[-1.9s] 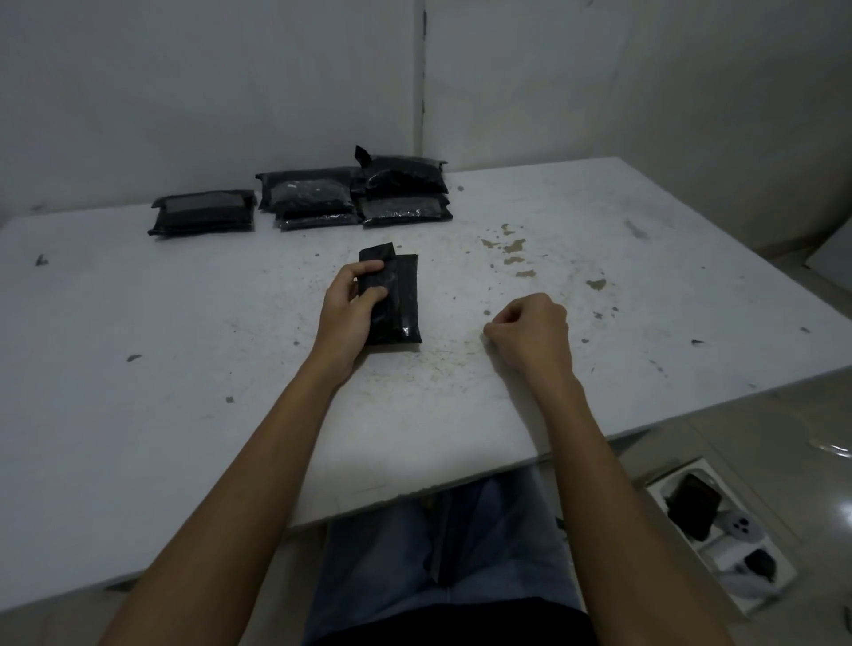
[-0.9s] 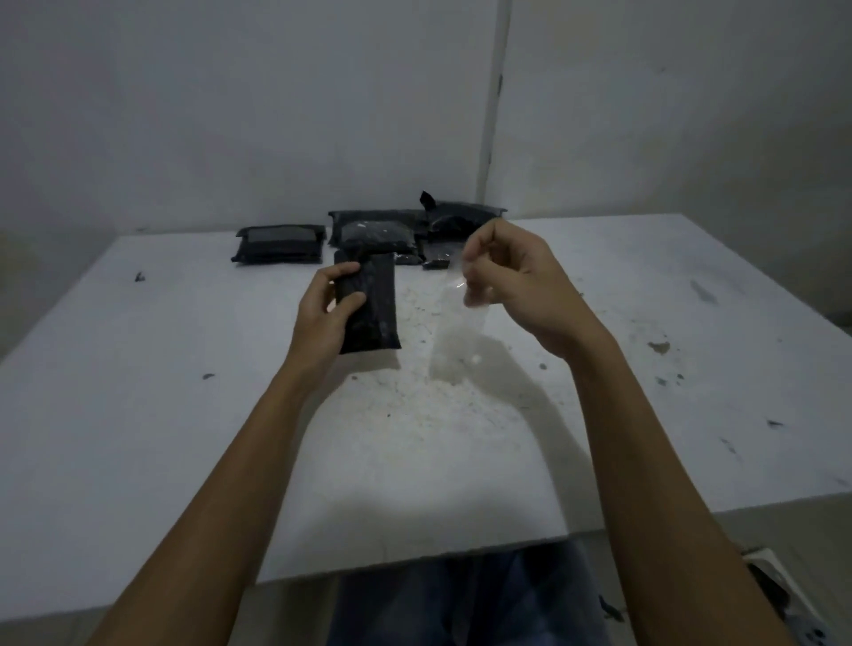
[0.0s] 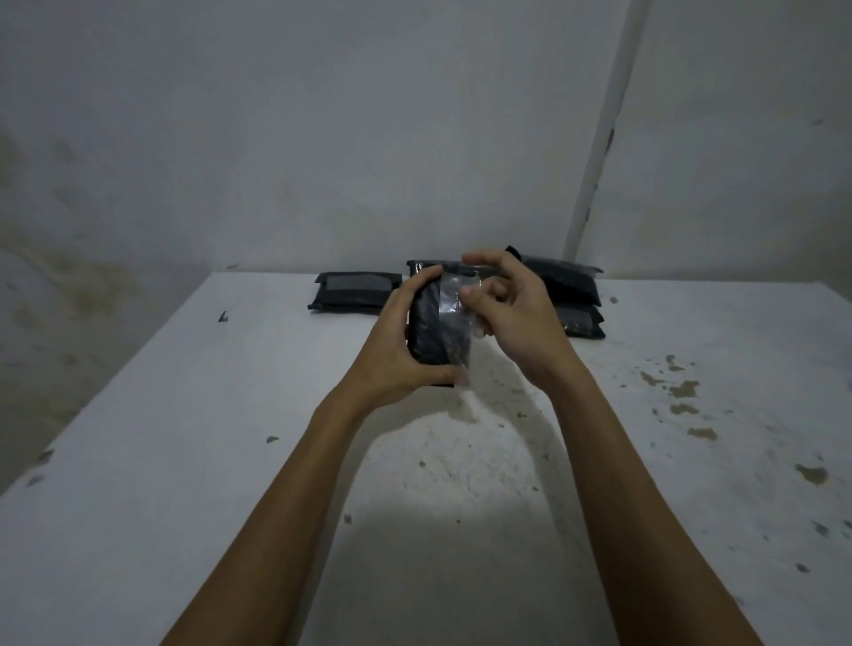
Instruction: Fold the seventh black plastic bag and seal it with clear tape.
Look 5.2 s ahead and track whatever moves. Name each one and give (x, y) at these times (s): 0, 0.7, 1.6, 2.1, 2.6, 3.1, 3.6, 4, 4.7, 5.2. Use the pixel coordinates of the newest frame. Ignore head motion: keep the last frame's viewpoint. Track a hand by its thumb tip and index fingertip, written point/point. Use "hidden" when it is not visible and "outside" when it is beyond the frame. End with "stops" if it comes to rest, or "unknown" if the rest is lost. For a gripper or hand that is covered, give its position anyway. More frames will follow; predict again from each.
folded black plastic bag: (437, 326) (434, 322) (427, 319) (415, 303) (412, 303) (398, 293) (398, 300) (395, 300) (404, 383) (412, 408)
strip of clear tape: (457, 326) (455, 322) (443, 322) (430, 307) (427, 306) (413, 294) (413, 298) (407, 296) (414, 381) (419, 405)
left hand: (468, 377)/(442, 273) (467, 373)/(437, 271) (458, 370)/(431, 266) (447, 354)/(422, 261) (442, 357)/(417, 263) (432, 348)/(400, 253) (404, 306)/(394, 256) (421, 337)/(390, 258) (428, 429)/(401, 336) (433, 441)/(402, 365)
right hand: (463, 289)/(463, 261) (460, 282)/(465, 254) (444, 276)/(453, 251) (431, 289)/(446, 258) (428, 288)/(441, 259) (412, 318)/(426, 276) (415, 328)/(421, 288) (426, 336)/(421, 294) (414, 382)/(424, 338) (417, 397)/(433, 355)

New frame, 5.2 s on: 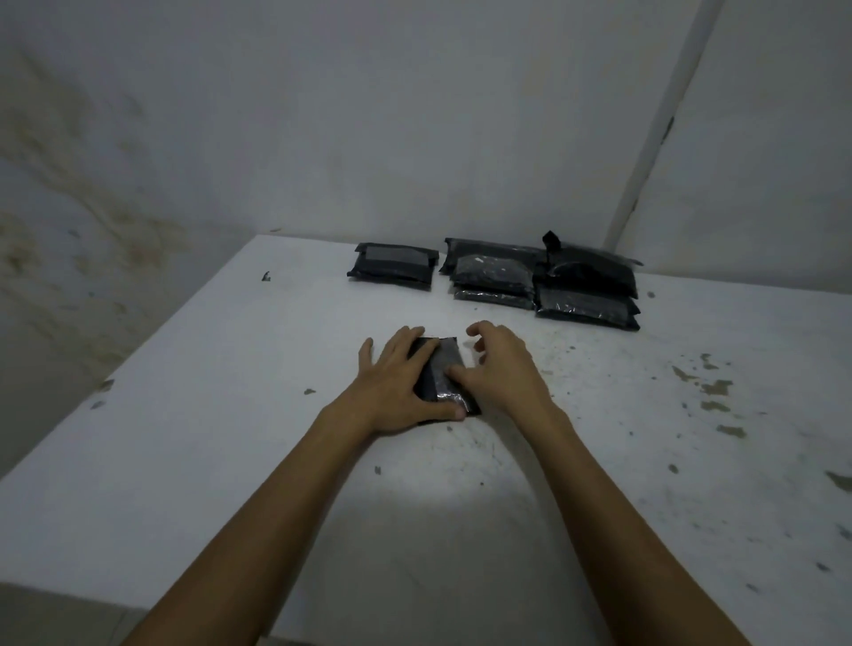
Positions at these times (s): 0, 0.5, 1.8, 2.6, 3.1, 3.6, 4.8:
folded black plastic bag: (443, 377) (431, 373) (419, 362) (424, 360) (432, 354) (431, 356) (446, 359)
strip of clear tape: (450, 374) hidden (421, 363) (423, 364) (435, 360) (430, 361) (445, 362)
left hand: (461, 409)/(436, 335) (455, 402)/(433, 329) (389, 357)/(417, 335) (415, 383)/(419, 336) (436, 386)/(427, 336) (445, 387)/(413, 335) (462, 361)/(427, 332)
right hand: (449, 366)/(467, 328) (416, 368)/(434, 335) (460, 374)/(445, 344) (441, 365)/(435, 348) (440, 370)/(446, 354) (439, 366)/(443, 346) (484, 365)/(464, 362)

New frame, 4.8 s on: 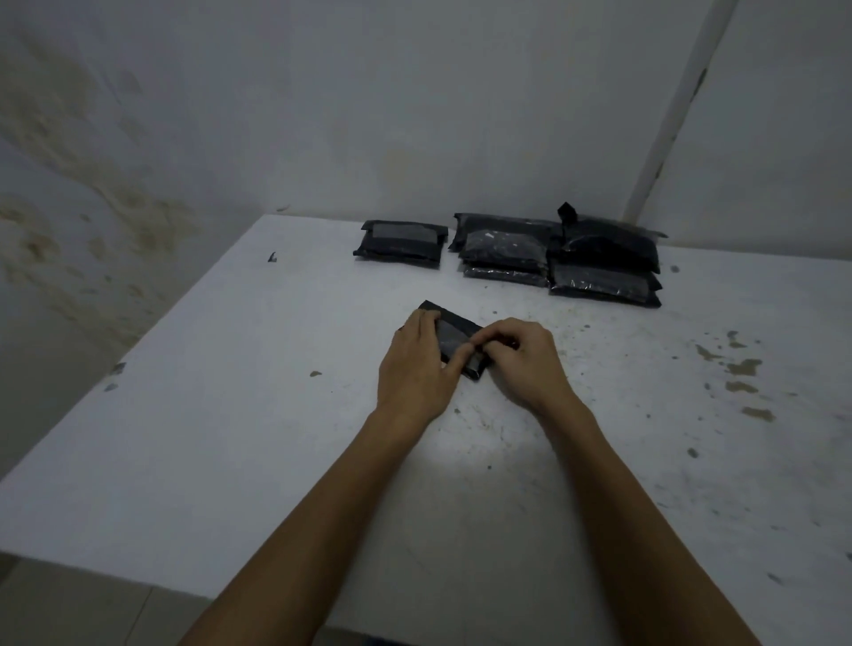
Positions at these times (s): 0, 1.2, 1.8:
folded black plastic bag: (454, 340) (436, 328) (397, 218)
strip of clear tape: (453, 342) (434, 330) (396, 217)
left hand: (470, 342)/(435, 312) (388, 314)/(401, 303) (346, 263)/(349, 257)
right hand: (493, 345)/(472, 343) (454, 352)/(463, 334) (422, 228)/(418, 218)

